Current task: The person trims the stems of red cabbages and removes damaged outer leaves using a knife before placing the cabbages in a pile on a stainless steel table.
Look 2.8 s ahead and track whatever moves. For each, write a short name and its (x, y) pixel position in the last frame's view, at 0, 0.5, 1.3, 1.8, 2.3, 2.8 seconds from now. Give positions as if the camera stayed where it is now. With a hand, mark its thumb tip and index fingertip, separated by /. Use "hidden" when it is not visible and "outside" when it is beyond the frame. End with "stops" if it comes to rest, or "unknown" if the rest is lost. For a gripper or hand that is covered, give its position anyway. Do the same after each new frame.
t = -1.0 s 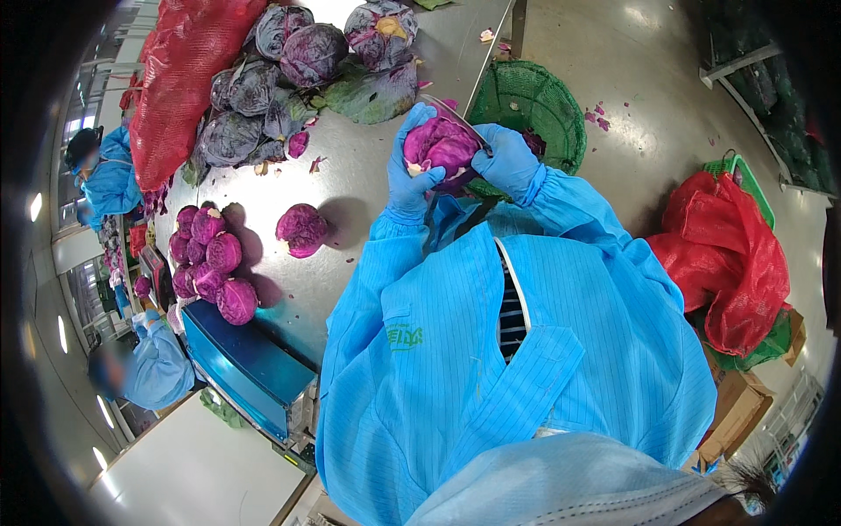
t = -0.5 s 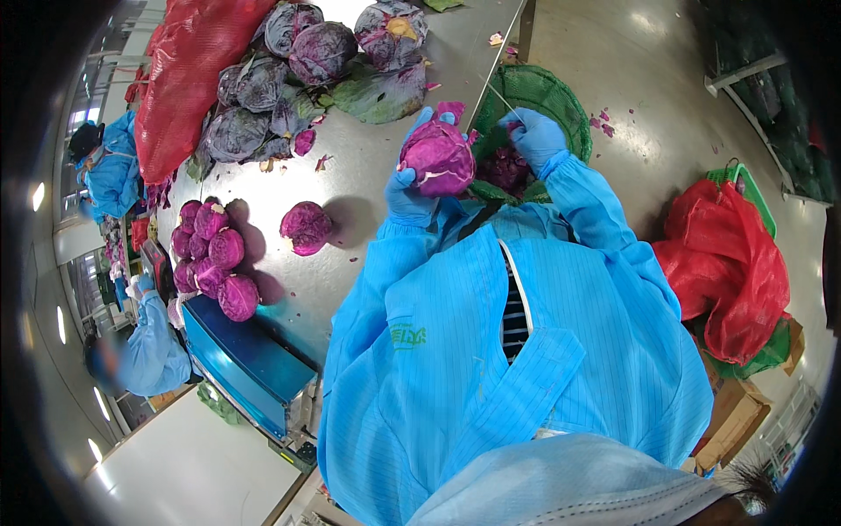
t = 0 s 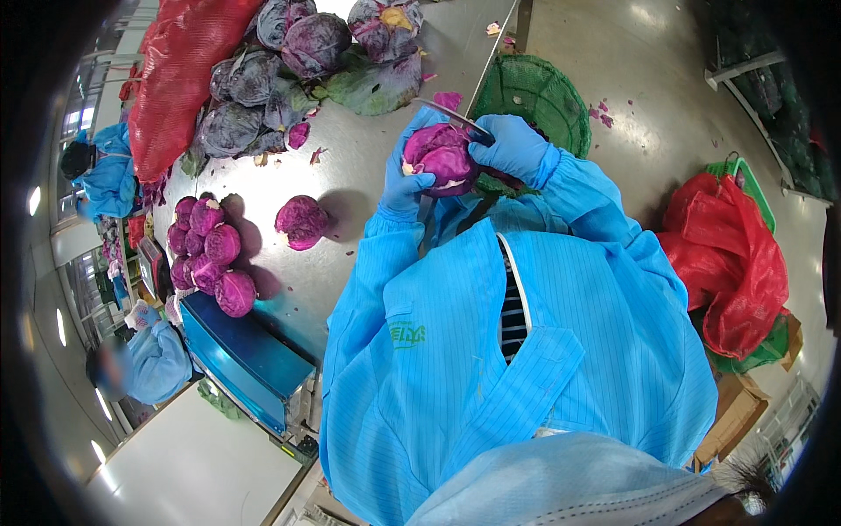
peeled red cabbage: (440, 159) (421, 137) (431, 143) (419, 134) (418, 143) (417, 143)
knife with dark handle: (460, 120) (505, 112) (427, 134) (445, 163) (438, 182) (424, 160)
left hand: (434, 178)/(428, 112) (396, 141)/(406, 110) (419, 131)/(408, 111) (402, 130)/(391, 112) (408, 139)/(388, 120) (397, 141)/(396, 126)
right hand: (472, 144)/(475, 139) (511, 127)/(513, 110) (455, 147)/(444, 129) (461, 140)/(458, 125) (439, 168)/(434, 135) (438, 175)/(442, 161)

